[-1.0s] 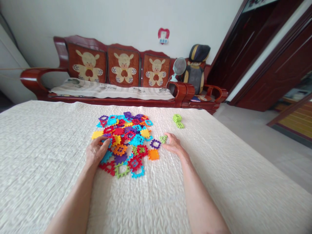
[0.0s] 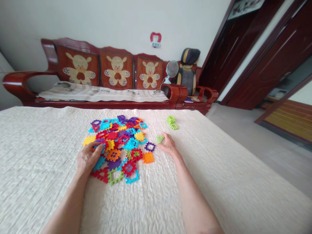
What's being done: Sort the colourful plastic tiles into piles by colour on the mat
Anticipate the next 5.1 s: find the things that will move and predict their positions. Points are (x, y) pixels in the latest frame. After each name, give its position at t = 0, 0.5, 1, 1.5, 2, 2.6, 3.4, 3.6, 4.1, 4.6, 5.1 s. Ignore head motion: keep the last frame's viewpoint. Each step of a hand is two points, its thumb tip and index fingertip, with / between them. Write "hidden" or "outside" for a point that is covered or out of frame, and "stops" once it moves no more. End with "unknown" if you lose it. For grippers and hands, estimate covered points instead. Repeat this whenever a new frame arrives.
small green plastic tile: (160, 138) (172, 129) (174, 127) stops
green lattice tile: (133, 154) (133, 154) (133, 154) (133, 154) (135, 151) (133, 151) (133, 149) (149, 138) (157, 139) (154, 138) (140, 142)
red square frame tile: (136, 155) (136, 155) (136, 155) (136, 155) (138, 151) (132, 160) stops
right hand: (159, 144)/(161, 133) (169, 132)/(175, 125) (172, 129)/(177, 122) (139, 147)/(137, 147) (138, 155)/(135, 149) (136, 155)/(133, 153) (139, 148)/(134, 147) (154, 136)/(151, 135) (158, 138)/(160, 135) (157, 137)/(158, 135) (143, 145)/(140, 141)

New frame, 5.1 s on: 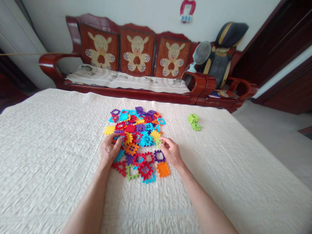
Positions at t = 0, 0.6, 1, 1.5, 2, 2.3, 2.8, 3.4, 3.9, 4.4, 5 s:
green lattice tile: (158, 141) (168, 142) (169, 142) (170, 141) (182, 135) (198, 126) (198, 126) hidden hidden hidden hidden
solid yellow square tile: (156, 135) (156, 135) (156, 135) (156, 135) (156, 135) (156, 135) (156, 135) (155, 135) (147, 144) (142, 139) (145, 151)
right hand: (161, 145)/(159, 139) (165, 143)/(171, 136) (167, 145)/(170, 135) (169, 146)/(171, 135) (180, 139)/(185, 130) (196, 129)/(202, 123) (181, 133)/(180, 127) (154, 138)/(156, 131) (144, 145)/(143, 138) (138, 154)/(131, 153) (153, 141)/(150, 138)

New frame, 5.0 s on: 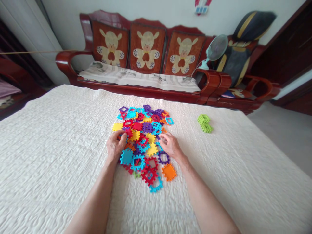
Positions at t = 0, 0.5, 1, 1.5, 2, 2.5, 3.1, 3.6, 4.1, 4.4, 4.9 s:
solid yellow square tile: (152, 150) (152, 150) (152, 150) (148, 151) (146, 152) (145, 154) (145, 154) (147, 148) (149, 142) (152, 138) (152, 138)
left hand: (125, 134)/(124, 133) (112, 130)/(114, 130) (120, 133)/(120, 132) (121, 133)/(121, 132) (120, 133)/(121, 132) (117, 132)/(119, 131) stops
right hand: (160, 141)/(157, 138) (160, 139)/(160, 130) (155, 143)/(154, 134) (148, 146)/(146, 139) (141, 151)/(142, 141) (145, 149)/(145, 139) (156, 141)/(153, 136) (134, 169)/(130, 155) (149, 148)/(145, 137) (138, 184)/(130, 166) (151, 155)/(146, 151)

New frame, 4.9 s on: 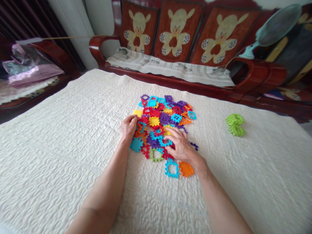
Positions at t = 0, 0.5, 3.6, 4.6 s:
green square frame tile: (156, 155) (155, 156) (246, 130) hidden
right hand: (168, 146)/(164, 141) (157, 163)/(157, 162) (234, 132)/(245, 128) (199, 130)/(199, 124)

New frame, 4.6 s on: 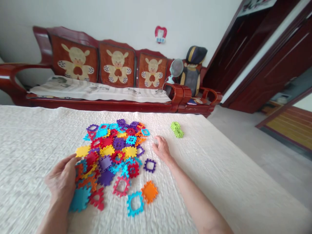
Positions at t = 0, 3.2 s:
right hand: (155, 144)/(154, 138) (177, 121)/(178, 116)

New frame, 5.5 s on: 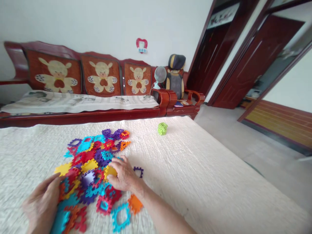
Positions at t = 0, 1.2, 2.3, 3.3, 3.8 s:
red square frame tile: (104, 205) (104, 205) (111, 201) (145, 159) (152, 157)
solid yellow square tile: (110, 172) (110, 179) hidden hidden hidden
heap of colourful plastic tiles: (92, 173) (98, 172) (90, 175) stops
right hand: (108, 177)/(106, 167) (108, 163)/(103, 160) (117, 196)/(111, 193) (145, 159)/(146, 153) (151, 161)/(155, 154)

